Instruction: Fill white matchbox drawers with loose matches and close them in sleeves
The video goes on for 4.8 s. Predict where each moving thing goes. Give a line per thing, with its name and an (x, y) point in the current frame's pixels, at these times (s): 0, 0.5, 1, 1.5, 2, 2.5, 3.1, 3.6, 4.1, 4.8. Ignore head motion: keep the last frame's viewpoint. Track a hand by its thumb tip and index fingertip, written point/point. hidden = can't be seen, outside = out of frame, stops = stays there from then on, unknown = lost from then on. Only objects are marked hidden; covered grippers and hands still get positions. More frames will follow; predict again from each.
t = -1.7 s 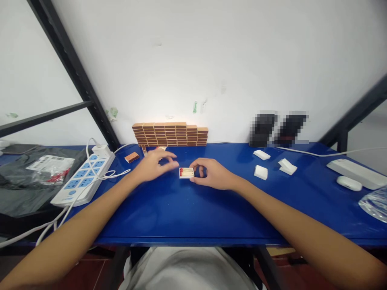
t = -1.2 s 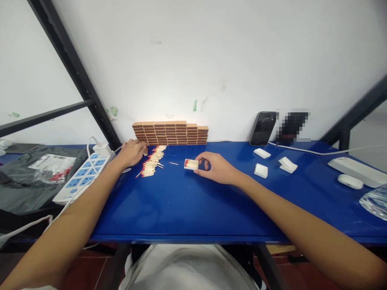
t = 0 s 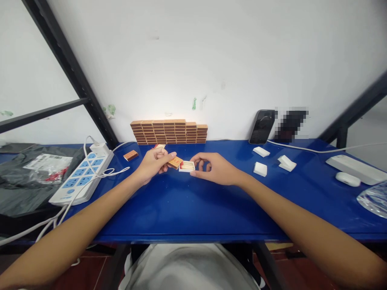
left hand: (178, 154)/(168, 160) (180, 167)/(179, 158) (183, 176)/(183, 165) (182, 172)/(183, 166) (182, 171)/(183, 166) (183, 171)/(183, 165) (183, 172)/(183, 164) (183, 172)/(183, 165) (184, 172)/(183, 165) (185, 166)/(181, 156)
right hand: (191, 174)/(190, 166) (194, 169)/(194, 162) (195, 173)/(196, 166) (193, 169)/(185, 161) (193, 170)/(184, 164) (191, 167)/(187, 161) (190, 166)/(187, 166) (191, 168)/(187, 164) (192, 168)/(183, 168) (182, 171)/(184, 147)

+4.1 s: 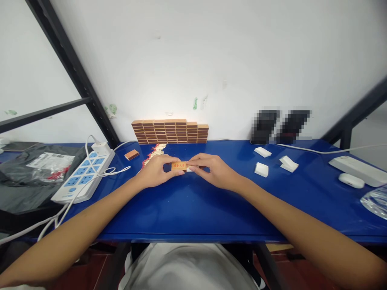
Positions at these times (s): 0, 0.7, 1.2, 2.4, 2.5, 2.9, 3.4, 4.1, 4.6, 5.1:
orange matchbox sleeve: (179, 166) (179, 160) (183, 165) (204, 124) stops
left hand: (184, 172)/(184, 165) (186, 166)/(182, 156) (187, 172)/(183, 161) (181, 169)/(184, 161) (180, 168)/(183, 161) (180, 168)/(183, 161) (180, 168)/(183, 162) (180, 168)/(182, 163) (180, 169)/(182, 167) (181, 170)/(182, 168)
right hand: (192, 168)/(184, 168) (183, 171)/(184, 147) (182, 171)/(181, 154) (202, 131)/(210, 120) (203, 132)/(211, 122) (204, 133)/(211, 126) (198, 142)/(210, 134) (202, 141)/(214, 134) (199, 129)/(212, 126) (199, 129)/(212, 126)

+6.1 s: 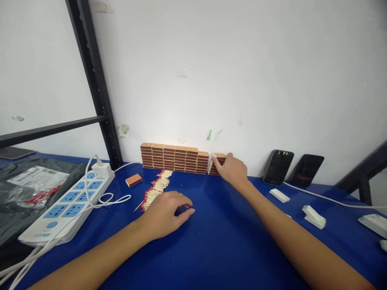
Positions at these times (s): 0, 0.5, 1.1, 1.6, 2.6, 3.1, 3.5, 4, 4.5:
right hand: (214, 157)/(226, 161) (212, 157)/(225, 161) (199, 170)/(205, 151) (202, 168)/(209, 151) (200, 168)/(201, 153) (205, 167)/(196, 163) stops

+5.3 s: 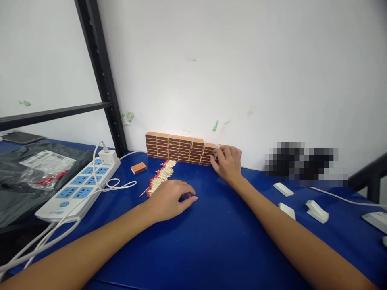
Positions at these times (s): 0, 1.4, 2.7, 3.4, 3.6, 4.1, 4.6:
left hand: (196, 198)/(196, 198) (196, 198)/(196, 197) (197, 199)/(195, 198) (196, 198)/(195, 198) (196, 198)/(195, 198) (195, 196)/(195, 194) (193, 183)/(190, 169)
right hand: (213, 155)/(214, 152) (205, 159)/(211, 142) (208, 158)/(209, 143) (189, 158)/(198, 136) (190, 158)/(200, 136) (191, 157)/(203, 135) (190, 158)/(205, 135)

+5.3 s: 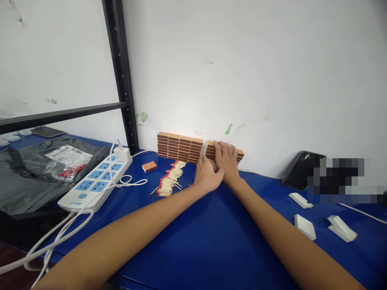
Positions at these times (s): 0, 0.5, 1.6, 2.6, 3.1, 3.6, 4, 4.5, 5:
left hand: (222, 169)/(207, 155) (223, 173)/(206, 157) (222, 176)/(215, 169) (202, 165)/(191, 153) (204, 167)/(198, 158) (205, 168)/(199, 155) (204, 167)/(201, 156) (207, 163)/(204, 154) unknown
right hand: (212, 156)/(215, 142) (213, 156)/(215, 142) (212, 156)/(216, 143) (207, 152)/(208, 137) (207, 154)/(209, 138) (200, 158)/(203, 141) (203, 156)/(203, 143) (205, 156)/(205, 143) (210, 154)/(210, 143)

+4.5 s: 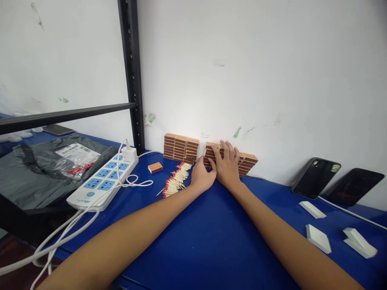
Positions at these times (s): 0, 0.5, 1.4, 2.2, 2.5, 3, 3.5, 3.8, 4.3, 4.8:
orange matchbox: (211, 145) (211, 145) (211, 145) (213, 146) (214, 146) (213, 148) (209, 152) (204, 133) (216, 173) (215, 183)
right hand: (211, 159)/(212, 146) (217, 157)/(217, 145) (217, 157)/(217, 145) (217, 155)/(218, 146) (219, 154)/(218, 146) (220, 155)/(217, 146) (215, 155)/(214, 151) (213, 156)/(215, 150) (234, 146)/(228, 143) (223, 151)/(218, 151)

